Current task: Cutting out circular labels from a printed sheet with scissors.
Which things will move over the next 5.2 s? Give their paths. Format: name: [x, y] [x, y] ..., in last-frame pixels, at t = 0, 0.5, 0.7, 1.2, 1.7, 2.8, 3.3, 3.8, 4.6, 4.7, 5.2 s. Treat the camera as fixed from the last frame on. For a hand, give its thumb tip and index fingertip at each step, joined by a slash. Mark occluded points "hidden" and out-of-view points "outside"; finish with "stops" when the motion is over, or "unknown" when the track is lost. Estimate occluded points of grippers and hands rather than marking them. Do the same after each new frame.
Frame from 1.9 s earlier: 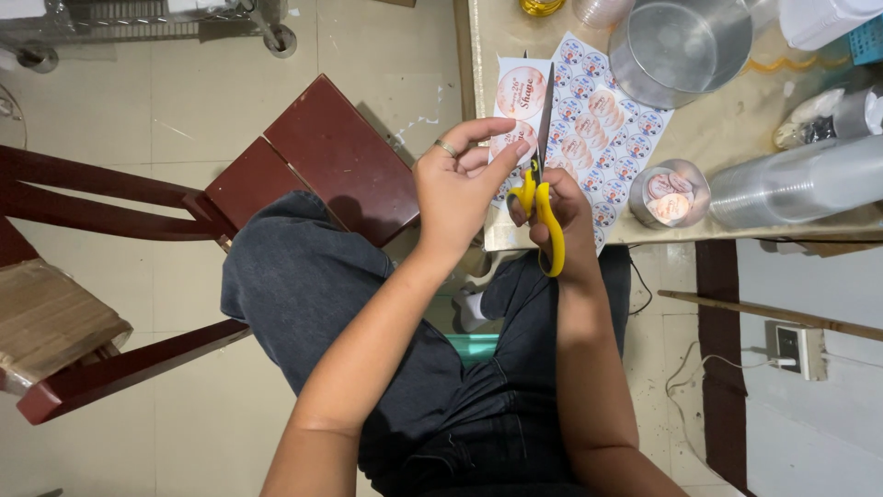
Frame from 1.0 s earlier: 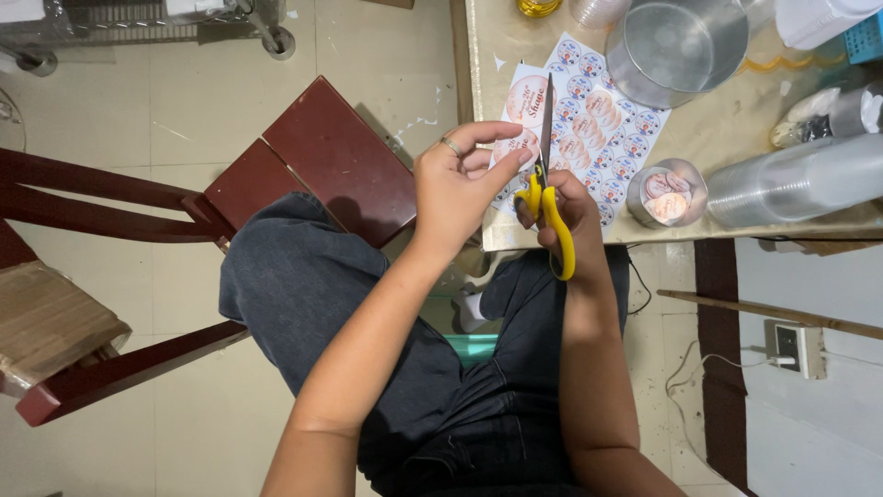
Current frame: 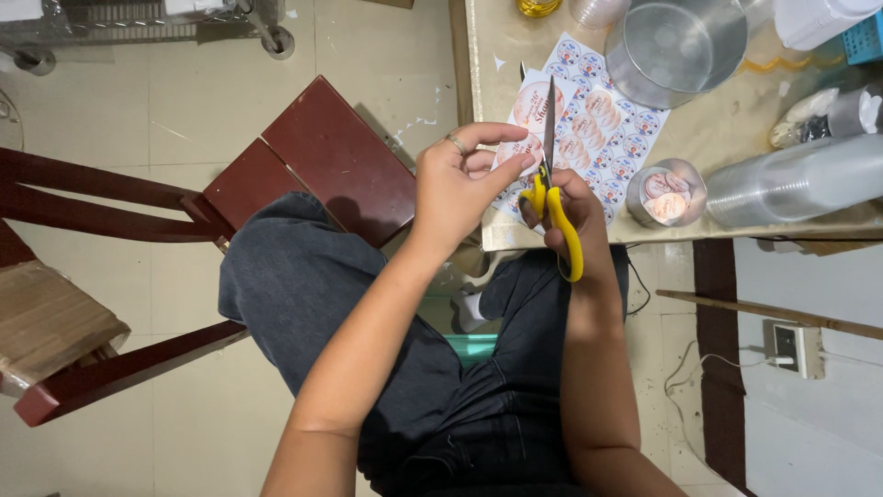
yellow-handled scissors: [545, 179] [543, 173] [537, 171] [538, 174] [539, 176] [539, 181] [538, 184] [537, 186] [568, 162] [567, 159] [533, 170]
paper piece with round pink label: [527, 124] [527, 122] [525, 121] [530, 128] [529, 128] [525, 143] [522, 150] [520, 155] [557, 125] [555, 124] [517, 137]
left hand: [524, 160]/[520, 134] [527, 158]/[495, 115] [520, 150]/[484, 110] [524, 157]/[488, 111] [524, 158]/[488, 107] [520, 169]/[493, 107] [520, 174]/[495, 110] [517, 177]/[494, 113] [539, 174]/[530, 180] [547, 176]/[533, 163] [521, 149]/[526, 155]
right hand: [557, 239]/[543, 182] [542, 230]/[538, 178] [539, 231]/[537, 179] [550, 229]/[533, 190] [549, 242]/[534, 192] [552, 245]/[540, 187] [555, 245]/[541, 189] [556, 246]/[544, 188] [558, 207]/[558, 181] [546, 201]/[557, 180] [533, 231]/[526, 177]

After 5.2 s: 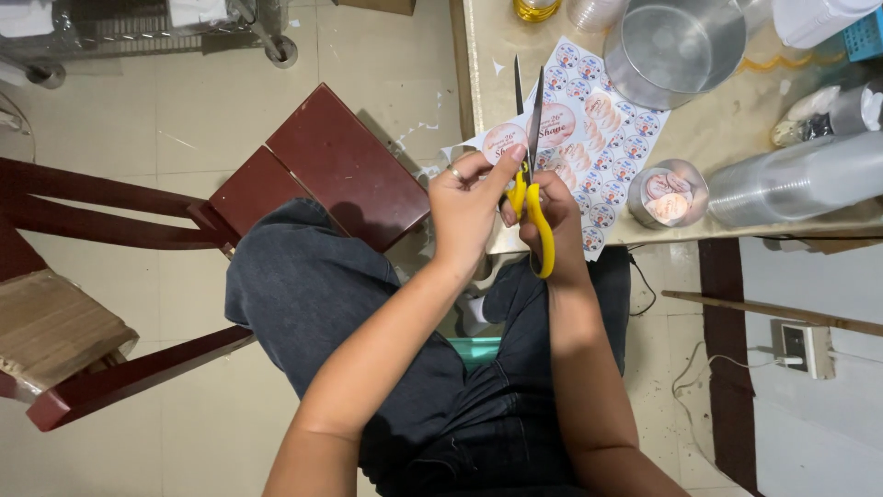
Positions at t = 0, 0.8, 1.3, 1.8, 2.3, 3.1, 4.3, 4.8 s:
paper piece with round pink label: [510, 142] [513, 145] [510, 147] [515, 152] stops
left hand: [514, 154]/[520, 159] [516, 156]/[519, 168] [515, 158]/[519, 165] [518, 164]/[519, 176] [516, 165]/[515, 177] [522, 174]/[515, 190] [520, 160]/[524, 164] [518, 162]/[520, 165]
right hand: [527, 234]/[521, 182] [533, 234]/[528, 182] [533, 238]/[530, 186] [545, 242]/[530, 186] [540, 244]/[533, 187] [556, 247]/[546, 185] [551, 239]/[531, 182] [549, 243]/[532, 181]

